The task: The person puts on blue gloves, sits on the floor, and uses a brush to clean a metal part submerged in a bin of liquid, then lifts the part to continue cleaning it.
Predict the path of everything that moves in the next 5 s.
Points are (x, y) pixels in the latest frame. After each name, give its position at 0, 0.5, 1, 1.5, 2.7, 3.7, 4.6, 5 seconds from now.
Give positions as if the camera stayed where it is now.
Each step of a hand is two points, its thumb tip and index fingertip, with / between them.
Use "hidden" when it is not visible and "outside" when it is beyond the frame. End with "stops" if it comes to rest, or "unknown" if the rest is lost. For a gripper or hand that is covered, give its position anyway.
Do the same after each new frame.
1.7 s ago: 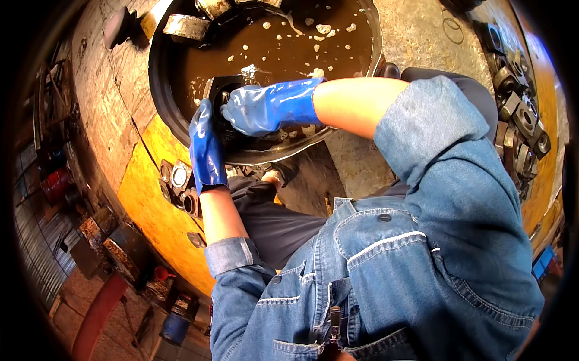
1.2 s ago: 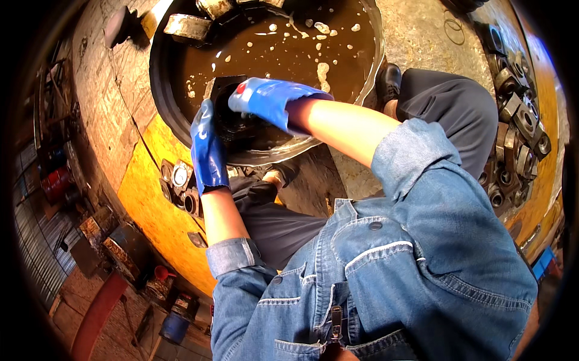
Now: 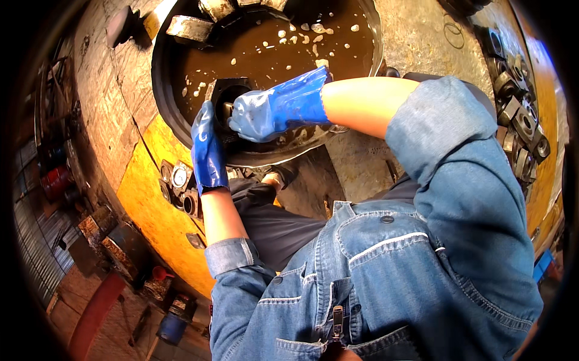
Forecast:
square metal bearing housing: (231, 106) (231, 112) (233, 113) (231, 111) (243, 95) (240, 92) (243, 88) (248, 90)
brush with red-tipped handle: (229, 109) (235, 117) (251, 92) (239, 120) (263, 94) (260, 96) (298, 70) (286, 108)
left hand: (206, 105)/(220, 100) (207, 105)/(222, 101) (208, 103)/(224, 98) (210, 103)/(224, 99) (230, 91)/(228, 92) (235, 89)/(224, 91) (246, 91)/(227, 91) (254, 101)/(232, 94)
right hand: (245, 134)/(248, 123) (243, 122)/(244, 119) (259, 79)/(250, 88) (245, 120)/(246, 118) (262, 100)/(257, 92) (263, 92)/(256, 85) (286, 71)/(284, 72) (280, 103)/(279, 111)

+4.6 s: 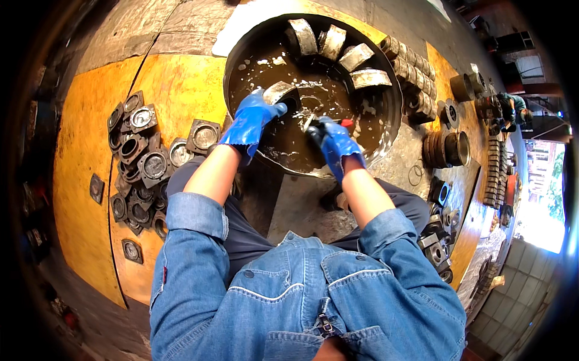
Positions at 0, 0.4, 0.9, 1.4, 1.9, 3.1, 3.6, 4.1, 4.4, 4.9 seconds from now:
square metal bearing housing: (281, 103) (284, 107) (302, 119) (301, 122) (293, 121) (306, 104) (286, 125) (296, 118) (307, 122) (308, 127)
brush with red-tipped handle: (326, 125) (308, 140) (345, 122) (327, 122) (345, 113) (335, 88) (305, 89) (328, 132) (351, 117) (331, 109)
left hand: (284, 106)/(266, 93) (282, 117)/(268, 98) (283, 127)/(288, 108) (286, 133)/(292, 104) (289, 90)/(287, 83) (295, 88)/(308, 97) (294, 129)/(301, 133) (299, 115)/(305, 117) (314, 126)/(308, 136) (313, 137)/(302, 141)
right hand: (320, 119)/(316, 119) (308, 134)/(300, 138) (350, 111)/(342, 112) (324, 118)/(318, 121) (340, 107)/(330, 105) (331, 78)/(320, 79) (300, 88)/(297, 93) (322, 120)/(314, 121) (348, 109)/(336, 108) (329, 108)/(319, 109)

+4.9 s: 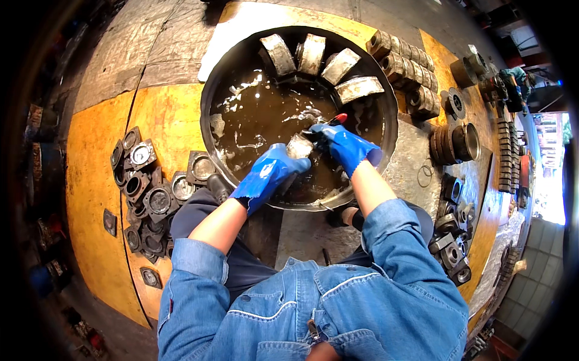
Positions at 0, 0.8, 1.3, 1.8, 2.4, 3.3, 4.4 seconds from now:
square metal bearing housing: (299, 153) (301, 152) (303, 146) (274, 142) (266, 143) stops
brush with red-tipped handle: (324, 127) (329, 124) (334, 134) (306, 115) (298, 109) (281, 173) (303, 133)
left hand: (305, 163)/(295, 168) (304, 168)/(290, 158) (310, 157)/(302, 150) (278, 139)/(276, 135) (264, 135)/(267, 132) (245, 130)/(251, 132) (253, 125)/(262, 133)
right hand: (321, 127)/(311, 128) (329, 122)/(315, 120) (328, 134)/(327, 138) (296, 109)/(292, 110) (286, 106)/(284, 108) (273, 172)/(270, 168) (307, 120)/(294, 120)

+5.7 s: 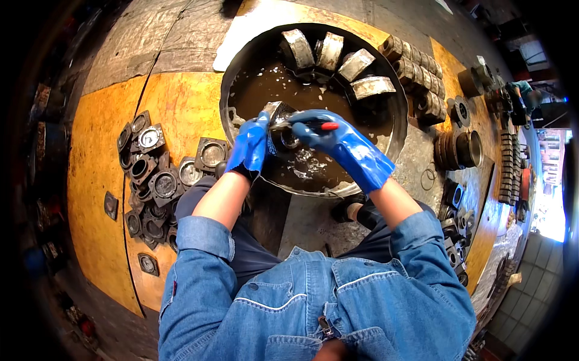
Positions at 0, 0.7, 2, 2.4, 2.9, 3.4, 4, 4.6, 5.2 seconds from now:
square metal bearing housing: (283, 127) (287, 129) (284, 128) (278, 132) (285, 129) (288, 131) (296, 137) (327, 136) (288, 149)
brush with red-tipped handle: (303, 125) (332, 141) (333, 127) (291, 130) (319, 153) (321, 117) (348, 149) (343, 144) (322, 163)
left hand: (271, 110)/(277, 122) (276, 126)/(275, 112) (274, 114)/(275, 121) (266, 114)/(267, 123) (263, 113)/(273, 119) (278, 113)/(279, 123) (307, 109)/(306, 115) (341, 139)/(323, 117) (295, 159)/(293, 120)
right hand: (305, 134)/(301, 129) (324, 136)/(319, 143) (328, 126)/(327, 127) (283, 125)/(281, 121) (312, 153)/(309, 150) (319, 114)/(316, 116) (338, 144)/(335, 149) (344, 135)/(335, 137) (318, 157)/(317, 150)

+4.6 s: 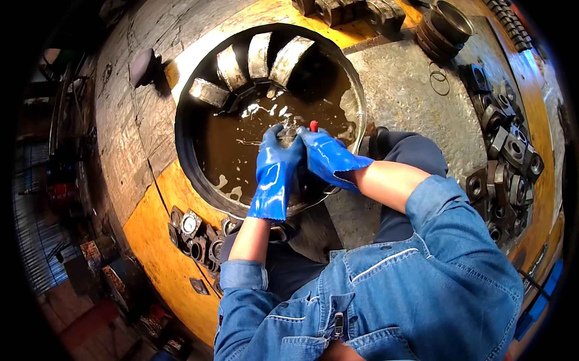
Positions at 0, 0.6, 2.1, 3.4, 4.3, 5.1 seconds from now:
square metal bearing housing: (289, 141) (270, 175) (278, 150) (264, 169) stops
brush with red-tipped handle: (312, 132) (289, 177) (292, 122) (303, 120) (282, 143) (288, 125)
left hand: (301, 134)/(276, 127) (282, 179)/(257, 149) (290, 160)/(265, 133) (274, 187)/(247, 182) (275, 184)/(247, 178) (273, 188)/(249, 188)
right hand: (307, 124)/(300, 133) (281, 176)/(275, 172) (283, 123)/(281, 125) (293, 130)/(297, 132) (270, 153)/(281, 158) (285, 135)/(285, 135)

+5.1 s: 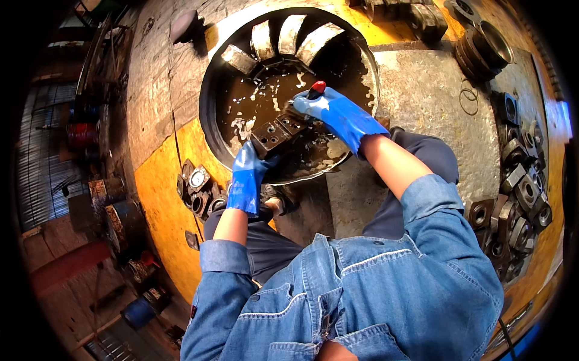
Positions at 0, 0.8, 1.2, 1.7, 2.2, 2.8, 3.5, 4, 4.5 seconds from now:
brush with red-tipped handle: (304, 100) (297, 116) (303, 105) (313, 109) (291, 109) (288, 118) (306, 99) (284, 106) (289, 106)
left hand: (280, 157)/(258, 152) (280, 156)/(261, 144) (281, 155)/(264, 144) (282, 154)/(263, 143) (281, 154)/(263, 145) (280, 155)/(264, 143) (282, 154)/(265, 142) stops
right hand: (299, 108)/(300, 109) (295, 115)/(296, 116) (297, 108)/(301, 112) (313, 106)/(317, 105) (284, 117)/(291, 117) (282, 121)/(283, 118) (300, 104)/(304, 103) (278, 113)/(282, 115) (284, 115)/(288, 117)

